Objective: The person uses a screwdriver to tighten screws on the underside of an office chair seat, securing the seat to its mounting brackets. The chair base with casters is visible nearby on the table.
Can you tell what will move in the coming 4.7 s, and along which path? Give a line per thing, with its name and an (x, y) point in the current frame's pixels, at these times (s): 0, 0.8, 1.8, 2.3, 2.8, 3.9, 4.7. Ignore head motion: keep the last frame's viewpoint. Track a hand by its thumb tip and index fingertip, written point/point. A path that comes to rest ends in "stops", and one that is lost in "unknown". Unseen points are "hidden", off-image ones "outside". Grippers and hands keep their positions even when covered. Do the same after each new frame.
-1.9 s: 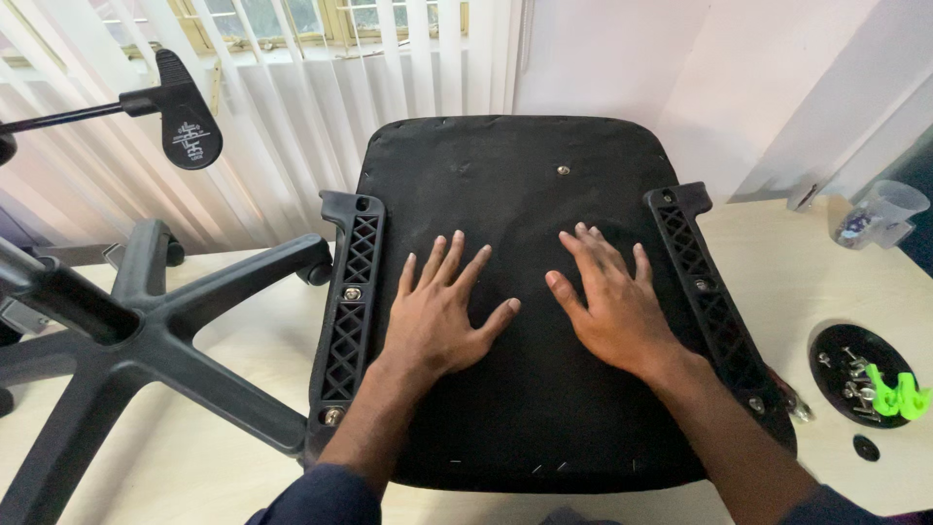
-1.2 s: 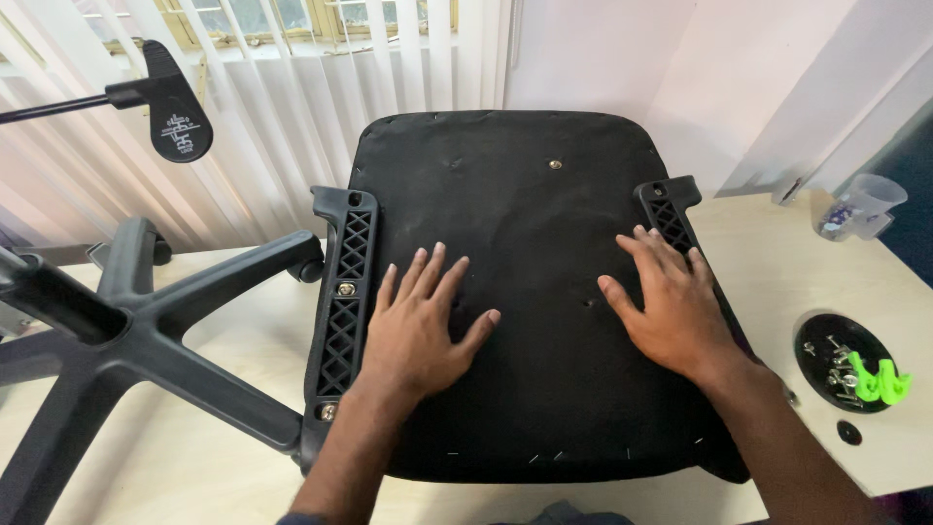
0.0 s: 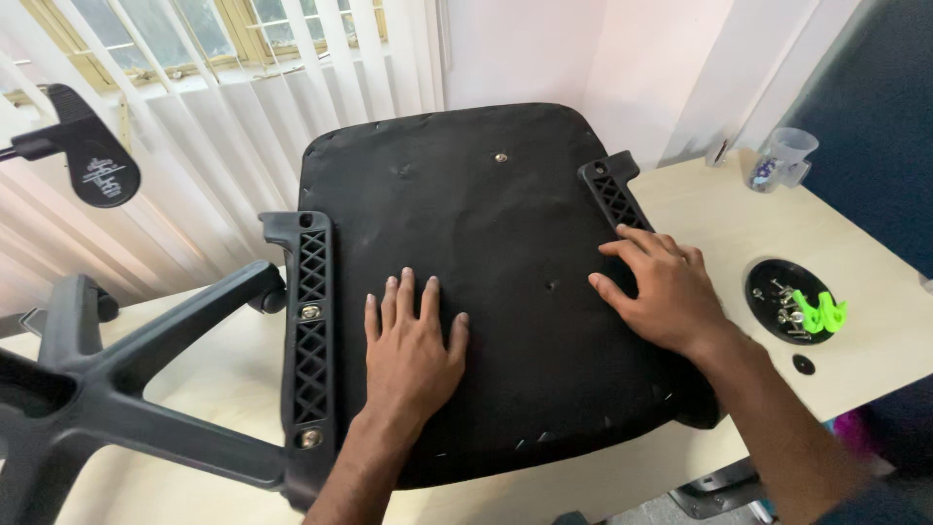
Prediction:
black chair seat with armrests: (474, 284) (474, 284) (474, 284) (424, 218) (415, 205) (474, 290) (474, 290)
large black-handled screwdriver: hidden (599, 301) (625, 114) (568, 165) (546, 117) (316, 193) (231, 220)
left hand: (460, 319)/(427, 279) (442, 288)/(424, 272) (287, 281)/(256, 276) (228, 291)/(212, 282) (266, 312)/(221, 292) (329, 344)/(321, 339) (333, 338)/(322, 341)
right hand: (596, 283)/(607, 251) (592, 332)/(610, 314) (618, 165)/(623, 164) (572, 209)/(594, 197) (562, 158)/(580, 141) (325, 185)/(286, 132) (164, 199)/(173, 84)

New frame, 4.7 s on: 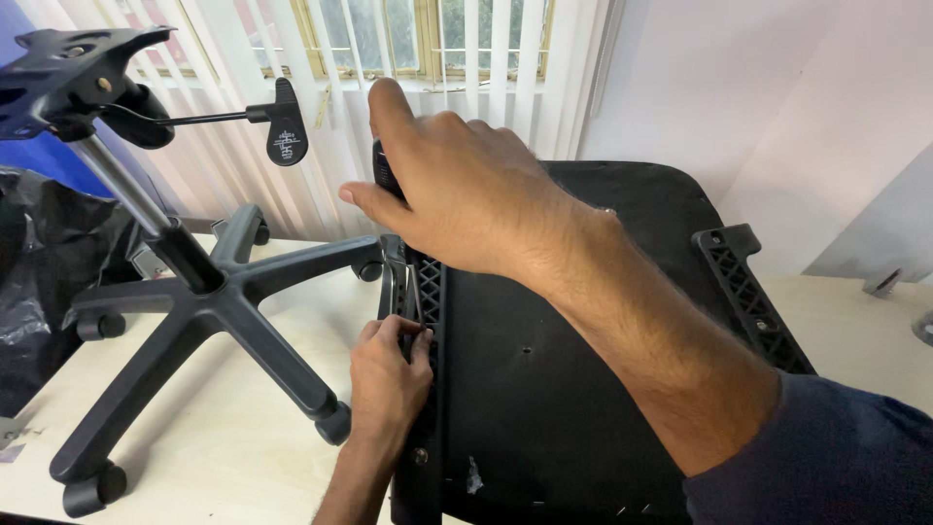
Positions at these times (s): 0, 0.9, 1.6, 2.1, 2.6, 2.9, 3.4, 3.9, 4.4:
large black-handled screwdriver: (398, 219) (389, 200) (401, 225) (393, 244) (405, 238) (411, 235) (417, 227) (428, 229) (401, 233)
left hand: (427, 333)/(417, 333) (451, 345)/(410, 331) (445, 344)/(412, 331) (447, 342)/(407, 330) stops
right hand: (363, 193)/(395, 113) (352, 187)/(377, 154) (366, 192)/(396, 171) (364, 210)/(395, 180) (373, 222)/(384, 191) (392, 217)/(385, 186) (418, 209)/(405, 183) (407, 196)/(430, 137) (381, 202)/(376, 152)

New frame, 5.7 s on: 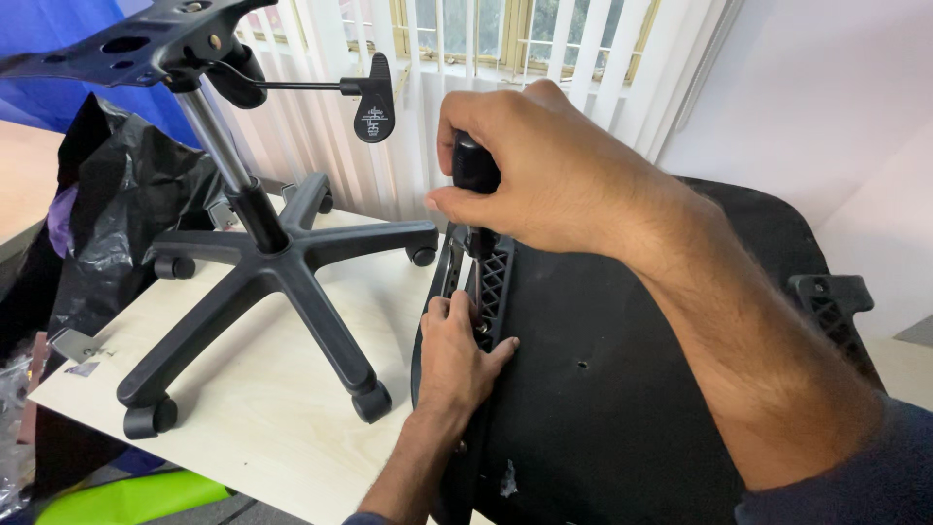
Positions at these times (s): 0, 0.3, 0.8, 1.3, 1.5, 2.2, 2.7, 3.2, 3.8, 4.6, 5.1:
large black-handled screwdriver: (480, 236) (490, 234) (487, 232) (502, 224) (492, 229) (493, 228) (519, 221) (515, 218) (500, 214) (505, 206) (511, 209)
left hand: (513, 347)/(475, 319) (512, 347)/(476, 319) (513, 348)/(474, 319) (512, 347)/(472, 320) (512, 348)/(471, 318) (512, 349)/(475, 317) (514, 348)/(478, 323) (506, 322)/(493, 313) (486, 321)/(487, 320) stops
right hand: (439, 199)/(462, 174) (451, 187)/(475, 161) (446, 180)/(475, 159) (479, 163)/(506, 151) (464, 171)/(493, 152) (462, 173)/(482, 161) (504, 179)/(515, 162) (505, 188)/(518, 181) (470, 163)/(525, 151) (480, 151)/(513, 150) (479, 161)/(512, 160)

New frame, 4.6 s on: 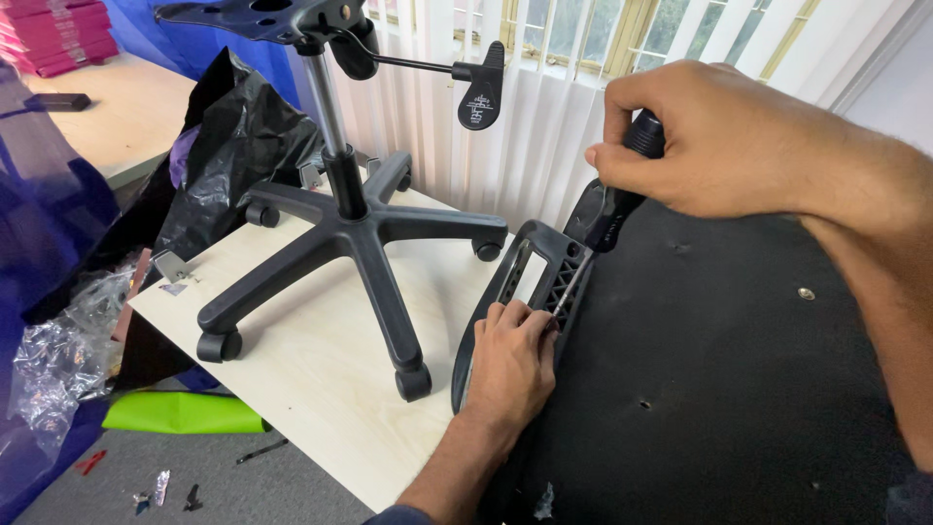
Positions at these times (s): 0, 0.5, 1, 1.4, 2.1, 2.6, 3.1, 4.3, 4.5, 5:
large black-handled screwdriver: (609, 222) (619, 226) (603, 238) (591, 252) (573, 240) (582, 243) (603, 241) (608, 229) (608, 223) (617, 210)
right hand: (598, 159)/(632, 163) (596, 170)/(631, 174) (569, 121)/(572, 149) (565, 123)/(589, 185) (560, 117)/(583, 165) (581, 112)/(595, 165) (596, 117)/(631, 176) (596, 143)/(635, 172) (590, 116)/(594, 144) (566, 145)/(594, 168)

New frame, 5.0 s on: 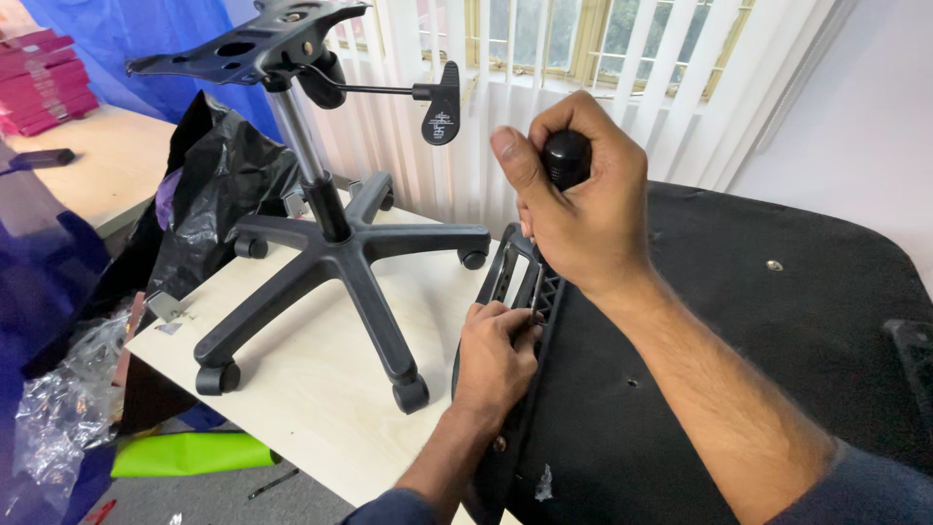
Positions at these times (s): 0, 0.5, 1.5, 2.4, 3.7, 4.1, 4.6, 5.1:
large black-handled screwdriver: (560, 197) (519, 212) (533, 250) (535, 259) (563, 243) (564, 233) (536, 233) (530, 231)
right hand: (506, 143)/(536, 161) (447, 170)/(482, 193) (523, 150)/(529, 217) (532, 159)/(536, 228) (582, 121)/(584, 186) (583, 114)/(595, 171) (527, 134)/(562, 178) (528, 106)/(541, 119)

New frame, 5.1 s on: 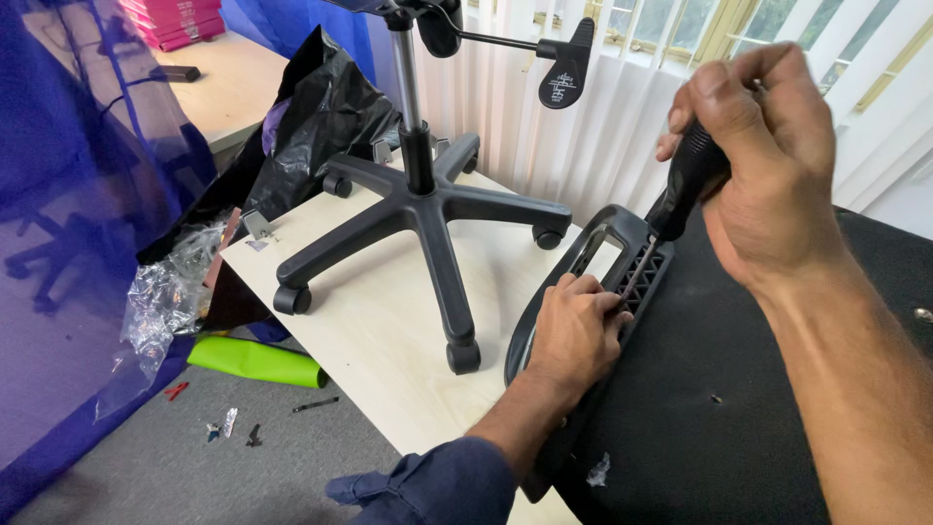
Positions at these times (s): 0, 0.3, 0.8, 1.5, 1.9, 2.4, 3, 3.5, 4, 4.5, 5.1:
large black-handled screwdriver: (671, 213) (673, 232) (670, 205) (680, 221) (677, 223) (680, 224) (676, 231) (692, 247) (717, 235) (691, 214) (696, 219)
right hand: (711, 69)/(715, 88) (718, 102)/(693, 136) (680, 80)/(661, 123) (745, 90)/(706, 143) (751, 87)/(708, 139) (739, 81)/(707, 142) (715, 93)/(723, 169) (738, 115)/(721, 186) (795, 114)/(813, 189) (699, 121)/(764, 149) (685, 146)/(749, 173)

